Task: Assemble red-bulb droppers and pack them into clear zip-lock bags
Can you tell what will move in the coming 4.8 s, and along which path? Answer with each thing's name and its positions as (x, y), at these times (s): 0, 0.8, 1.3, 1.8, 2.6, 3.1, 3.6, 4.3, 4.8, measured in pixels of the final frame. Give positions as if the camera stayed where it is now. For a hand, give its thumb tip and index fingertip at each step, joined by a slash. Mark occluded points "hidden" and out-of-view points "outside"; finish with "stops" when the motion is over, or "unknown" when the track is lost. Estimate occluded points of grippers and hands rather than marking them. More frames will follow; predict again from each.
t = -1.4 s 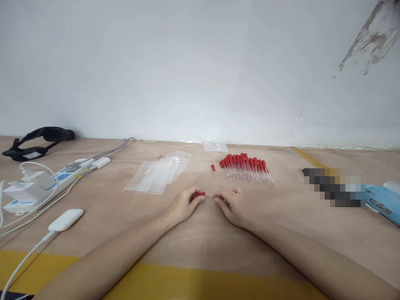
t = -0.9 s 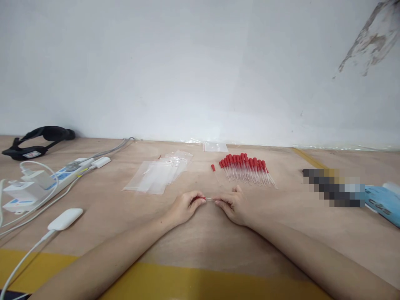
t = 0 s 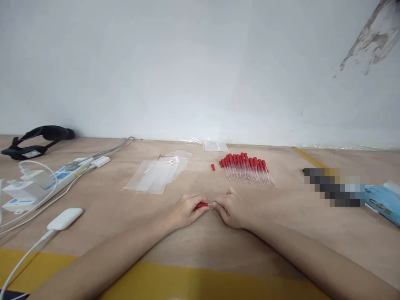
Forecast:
red-bulb dropper: (208, 205) (222, 166) (218, 166) (222, 167) (222, 167) (220, 164) (239, 174) (235, 189) (217, 199)
clear zip-lock bag: (138, 176) (138, 176) (138, 176) (139, 176) (207, 200) (206, 199) (193, 200) (199, 201) (200, 199)
left hand: (208, 208)/(207, 206) (220, 181)/(214, 170) (214, 171)/(216, 165) (171, 175)/(165, 166) (203, 215)/(210, 195) (192, 204)/(199, 193) (188, 198)/(200, 193) (204, 220)/(213, 196) (210, 210)/(211, 189)
right hand: (214, 204)/(214, 210) (225, 168)/(224, 168) (218, 172)/(220, 171) (238, 193)/(238, 195) (229, 174)/(229, 176) (220, 165)/(223, 169) (236, 173)/(240, 161) (235, 183)/(240, 178) (224, 200)/(223, 197)

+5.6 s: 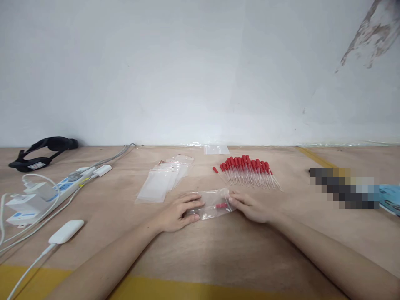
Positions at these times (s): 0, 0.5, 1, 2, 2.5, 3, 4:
red-bulb dropper: (218, 173) (218, 173) (217, 173) (250, 190) (254, 189) (228, 203) (217, 209)
left hand: (199, 218)/(206, 203) (198, 217)/(206, 205) (197, 214)/(206, 207) (199, 212)/(204, 193) (199, 211)/(203, 193) (200, 212)/(204, 194) (200, 211)/(207, 201)
right hand: (229, 202)/(226, 210) (226, 203)/(228, 200) (221, 172)/(221, 172) (249, 185)/(257, 178) (253, 185)/(261, 180) (238, 205)/(235, 201) (237, 193)/(237, 194)

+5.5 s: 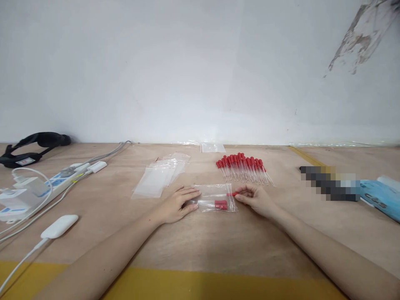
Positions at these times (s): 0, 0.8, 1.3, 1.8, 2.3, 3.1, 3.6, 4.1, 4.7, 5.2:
red-bulb dropper: (226, 195) (213, 199) stops
red-bulb dropper: hidden hidden (229, 163) (248, 177) (227, 189) (212, 196) stops
red-bulb dropper: hidden hidden hidden hidden hidden hidden (237, 158) (257, 170) (236, 185) (216, 193)
right hand: (236, 197)/(237, 194) (231, 171)/(232, 173) (226, 163)/(229, 163) (243, 175)/(255, 162) (235, 186)/(235, 184) (237, 173)/(235, 173) (235, 157)/(233, 157) (257, 160)/(263, 160) (241, 179)/(247, 180) (225, 192)/(226, 191)

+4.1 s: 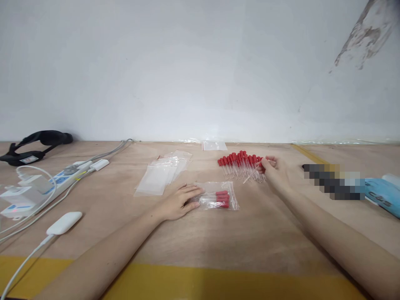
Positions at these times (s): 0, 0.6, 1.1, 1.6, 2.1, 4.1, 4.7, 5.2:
red-bulb dropper: (215, 205) (215, 205) (215, 205) (215, 205) (220, 197) hidden hidden hidden
red-bulb dropper: (215, 200) (215, 200) (215, 200) (215, 200) (220, 194) hidden hidden hidden
clear zip-lock bag: (216, 196) (216, 196) (214, 195) (216, 196) (220, 187) (198, 165) stops
red-bulb dropper: (215, 197) (215, 197) (215, 197) (215, 197) (220, 191) hidden hidden hidden
red-bulb dropper: (214, 193) (214, 193) (214, 193) (214, 193) (219, 186) hidden hidden hidden
red-bulb dropper: (259, 167) (238, 183) (218, 191) (213, 191) (219, 182) hidden hidden hidden
clear zip-lock bag: hidden hidden hidden hidden (150, 182) hidden (217, 201) (218, 201)
red-bulb dropper: hidden hidden hidden hidden hidden (226, 163) (251, 181) (244, 183)
left hand: (199, 204)/(206, 192) (199, 204)/(205, 189) (199, 204)/(205, 189) (200, 204)/(205, 188) (194, 193)/(194, 178) unknown
right hand: (260, 158)/(265, 158) (243, 177)/(249, 178) (227, 190)/(228, 189) (230, 183)/(229, 186) (230, 179)/(232, 182) (225, 164)/(228, 164) (247, 180)/(259, 166) (247, 179)/(252, 175)

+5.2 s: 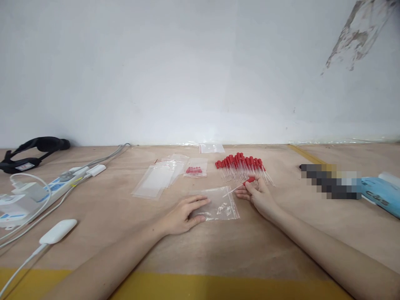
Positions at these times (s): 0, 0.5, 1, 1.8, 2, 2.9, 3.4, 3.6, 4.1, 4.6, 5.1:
red-bulb dropper: (241, 185) (228, 199) (225, 198) (215, 202) (212, 200) stops
red-bulb dropper: hidden hidden hidden hidden hidden (225, 165) (247, 181) (245, 183) (228, 195) (213, 201) (213, 201)
left hand: (204, 219)/(212, 201) (204, 219)/(212, 199) (203, 210)/(209, 198) (204, 211)/(211, 199) (203, 211)/(210, 201) (202, 213)/(209, 204) (202, 214)/(208, 205) (203, 214)/(208, 199) (203, 214)/(211, 201) (203, 213)/(213, 206) (202, 219)/(214, 208)
right hand: (244, 182)/(249, 177) (239, 201)/(240, 196) (233, 201)/(231, 199) (229, 196)/(228, 198) (229, 197)/(228, 198) (220, 167)/(222, 166) (242, 179)/(252, 166) (241, 180)/(250, 173) (232, 197)/(231, 191) (230, 196)/(226, 196) (214, 172)/(215, 168)

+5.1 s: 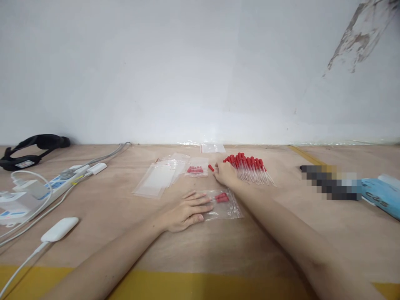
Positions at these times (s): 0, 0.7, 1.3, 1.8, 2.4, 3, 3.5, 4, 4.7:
red-bulb dropper: (213, 171) (249, 184) (236, 201) (220, 204) stops
red-bulb dropper: (222, 171) (222, 171) (222, 171) (222, 171) (222, 171) (222, 171) (221, 165) (251, 188) (235, 205)
right hand: (215, 171)/(216, 167) (246, 180)/(250, 171) (242, 201)/(242, 199) (234, 208)/(230, 207) (234, 200)/(231, 201) (226, 171)/(226, 174) (221, 163)/(222, 161) (255, 185)/(256, 180) (240, 206)/(239, 203)

